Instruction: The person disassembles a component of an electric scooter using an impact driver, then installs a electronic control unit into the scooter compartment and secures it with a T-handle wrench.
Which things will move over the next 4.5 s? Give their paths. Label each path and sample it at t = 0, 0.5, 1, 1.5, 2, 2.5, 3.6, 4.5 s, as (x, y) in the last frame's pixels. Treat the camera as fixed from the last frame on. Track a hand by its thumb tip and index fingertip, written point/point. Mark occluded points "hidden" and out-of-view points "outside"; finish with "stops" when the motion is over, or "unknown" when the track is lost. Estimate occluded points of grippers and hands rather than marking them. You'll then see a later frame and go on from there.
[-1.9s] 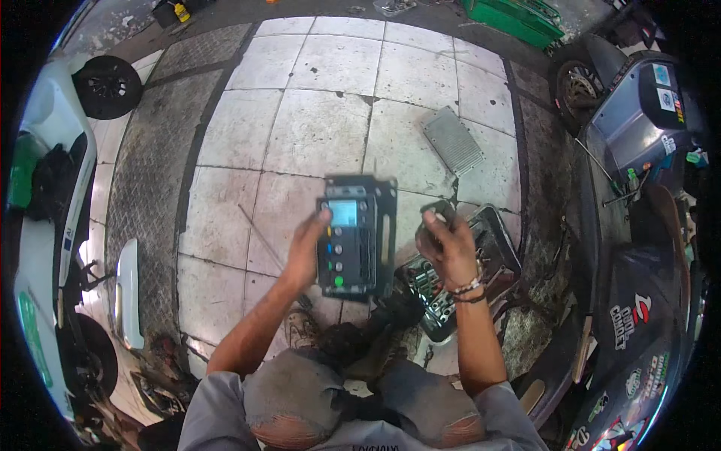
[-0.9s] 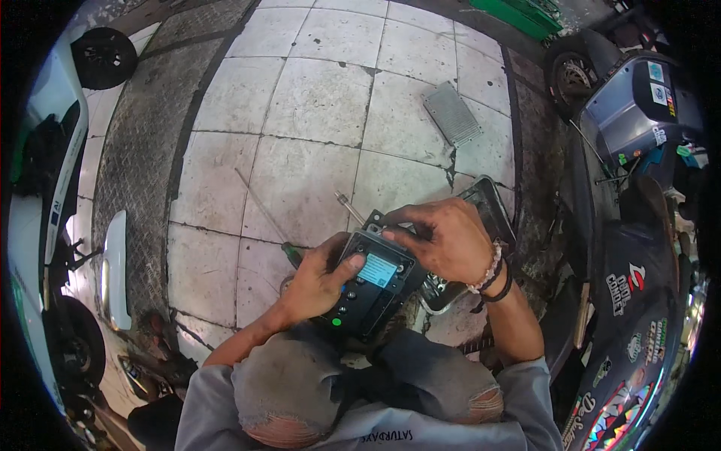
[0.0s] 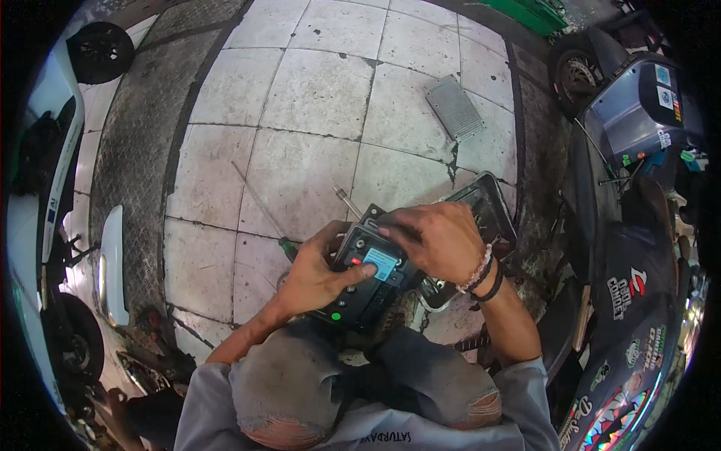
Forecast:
black electronic control unit on metal bracket: (367, 277) (370, 282) (368, 282) (348, 285) (341, 295) (339, 293) (319, 292) (220, 281)
left hand: (374, 269)/(362, 233) (378, 274)/(356, 235) (373, 272)/(353, 230) (333, 229)/(347, 242) (331, 249)/(344, 256) (321, 245)/(336, 248) (303, 260)/(327, 247) (160, 260)/(188, 237)
right hand: (389, 231)/(388, 219) (388, 234)/(395, 228) (383, 229)/(405, 207) (388, 238)/(377, 231) (358, 251)/(349, 237) (355, 242)/(344, 238) (366, 267)/(362, 254) (343, 223)/(342, 216)

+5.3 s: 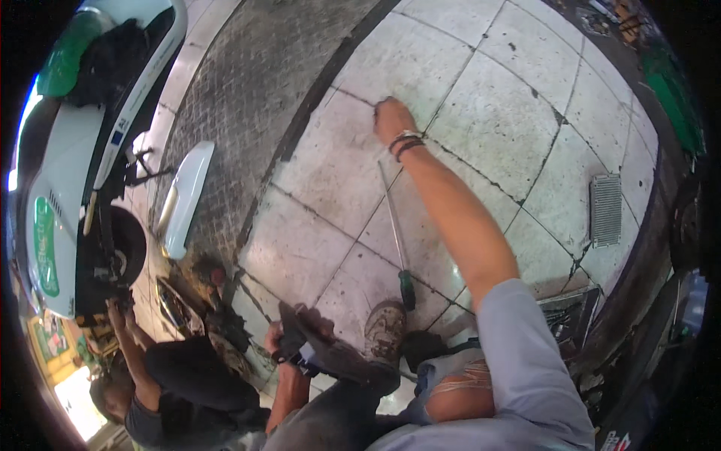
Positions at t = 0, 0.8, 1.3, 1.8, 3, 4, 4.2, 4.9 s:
black electronic control unit on metal bracket: (319, 350) (438, 381) (434, 383) (435, 382) (425, 372) (399, 358) (409, 360) (414, 335)
cordless impact driver with socket extension: (442, 342) (442, 342) (442, 342) (442, 342) (442, 342) (476, 329) (476, 319) (520, 342)
small silver bolt: hidden (477, 367) (479, 386) (470, 377) (451, 349) hidden hidden hidden
left hand: (271, 327)/(300, 316) (437, 363)/(456, 331) (440, 370)/(456, 334) (437, 369)/(450, 333) (423, 359)/(446, 327) (376, 317)/(420, 313) (386, 321)/(418, 317) (390, 292)/(410, 291)
right hand: (380, 115)/(381, 111) (488, 369)/(492, 354) (488, 387)/(493, 378) (481, 377)/(477, 369) (473, 400)/(479, 360) (450, 354)/(458, 355) (444, 337)/(448, 332) (498, 354)/(506, 342)

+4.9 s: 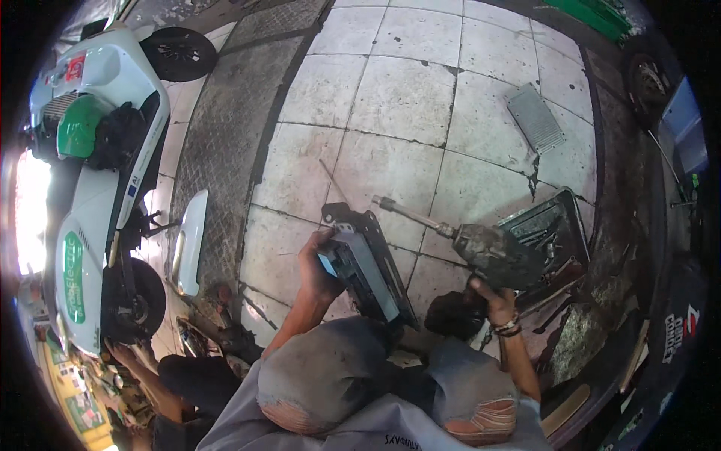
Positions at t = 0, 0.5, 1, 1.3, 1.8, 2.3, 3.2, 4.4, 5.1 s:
black electronic control unit on metal bracket: (363, 266) (351, 292) (348, 301) (351, 300) (361, 304) (355, 306) (348, 297) (369, 255) (321, 217)
cordless impact driver with socket extension: (490, 259) (500, 270) (508, 264) (507, 265) (501, 256) (501, 256) (495, 258) (513, 273) (516, 253)
left hand: (325, 227)/(343, 225) (315, 248)/(339, 245) (321, 261)/(350, 273) (328, 255)/(351, 271) (276, 282)/(308, 294) (332, 268)/(355, 276) (346, 259)/(368, 263) (358, 219)/(384, 222) (303, 184)/(338, 186)
right hand: (472, 279)/(479, 267) (491, 299)/(494, 287) (501, 292)/(499, 277) (500, 294)/(498, 279) (498, 280)/(495, 261) (494, 283)/(494, 271) (485, 288)/(488, 283) (499, 293)/(498, 291) (498, 275)/(499, 269)

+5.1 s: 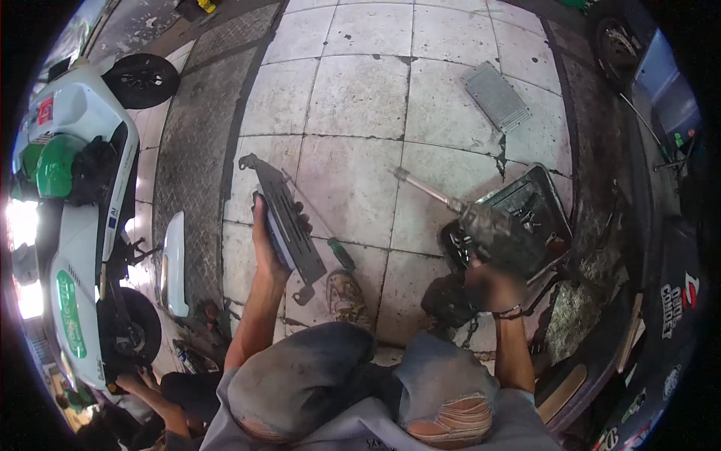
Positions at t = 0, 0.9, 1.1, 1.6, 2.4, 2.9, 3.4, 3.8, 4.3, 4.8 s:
black electronic control unit on metal bracket: (284, 225) (301, 218) (316, 221) (337, 211) (449, 133) outside hidden hidden hidden hidden
cordless impact driver with socket extension: (490, 239) (495, 264) stops
left hand: (261, 196)/(297, 193) (341, 219)/(334, 203) (313, 208)/(336, 195) (295, 200)/(330, 181) (383, 81)/(383, 87) outside/(466, 377) outside/(433, 320) unknown
right hand: (473, 263)/(474, 257) (394, 261)/(403, 224) (369, 262)/(389, 209) (353, 285)/(367, 221) (508, 151)/(497, 155) unknown

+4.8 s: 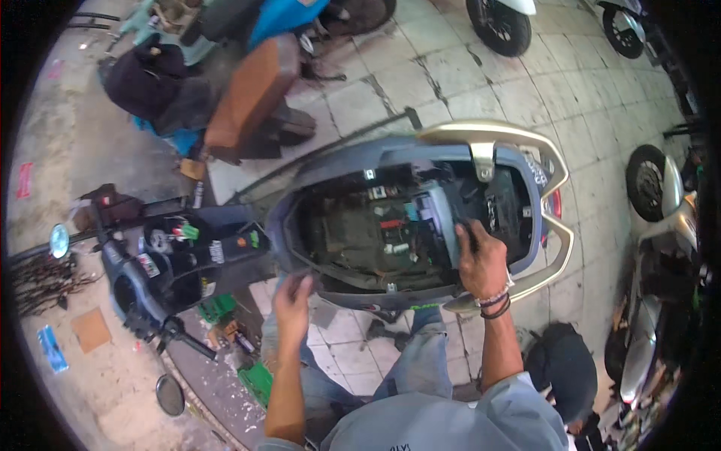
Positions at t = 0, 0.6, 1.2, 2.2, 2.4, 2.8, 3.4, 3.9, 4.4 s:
black electronic control unit on metal bracket: (439, 225) (459, 222) (442, 215) (436, 219) (441, 215) (421, 211) (451, 220) (460, 217) (459, 218)
black and orange cable bundle: (408, 188) (424, 190) (412, 200) (397, 197) (397, 197) (397, 197) (397, 197) (412, 196) (408, 204)
left hand: (308, 276)/(306, 271) (427, 217)/(416, 198) (421, 212)/(413, 183) (420, 264)/(422, 253) (422, 263)/(423, 250) (424, 273)/(423, 242) (428, 228)/(423, 211) (427, 206)/(427, 181) (421, 210)/(419, 188)
right hand: (462, 227)/(465, 225) (486, 224)/(493, 216) (463, 218)/(470, 210) (450, 224)/(460, 212) (459, 222)/(465, 209) (444, 222)/(450, 209) (470, 229)/(476, 218) (479, 235)/(487, 225) (475, 234)/(485, 223)

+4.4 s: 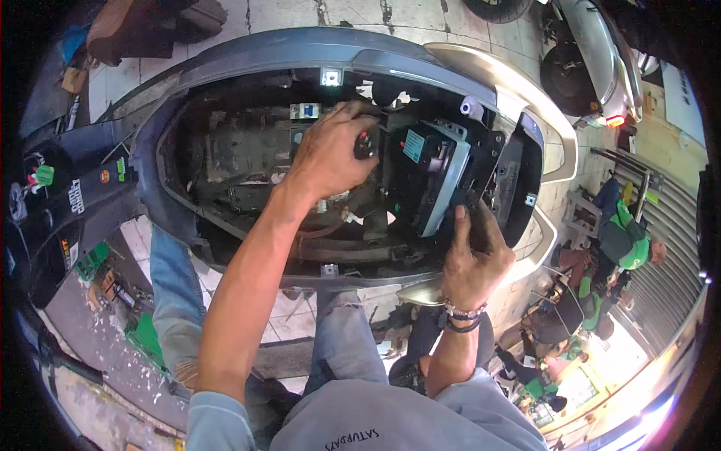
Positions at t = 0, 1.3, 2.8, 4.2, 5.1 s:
black electronic control unit on metal bracket: (437, 178) (414, 169) (425, 175) (430, 178) (414, 164)
black and orange cable bundle: (365, 140) (360, 139) (377, 122) stops
short silver mounting bolt: hidden hidden hidden (239, 204) (256, 183)
left hand: (370, 150)/(373, 119) (382, 155)/(373, 118) (217, 182)/(211, 180) (231, 205)/(224, 198) (248, 189)/(243, 184)
right hand: (461, 207)/(472, 195) (429, 183)/(441, 157) (449, 199)/(456, 189) (449, 204)/(456, 200) (397, 241)/(418, 215)

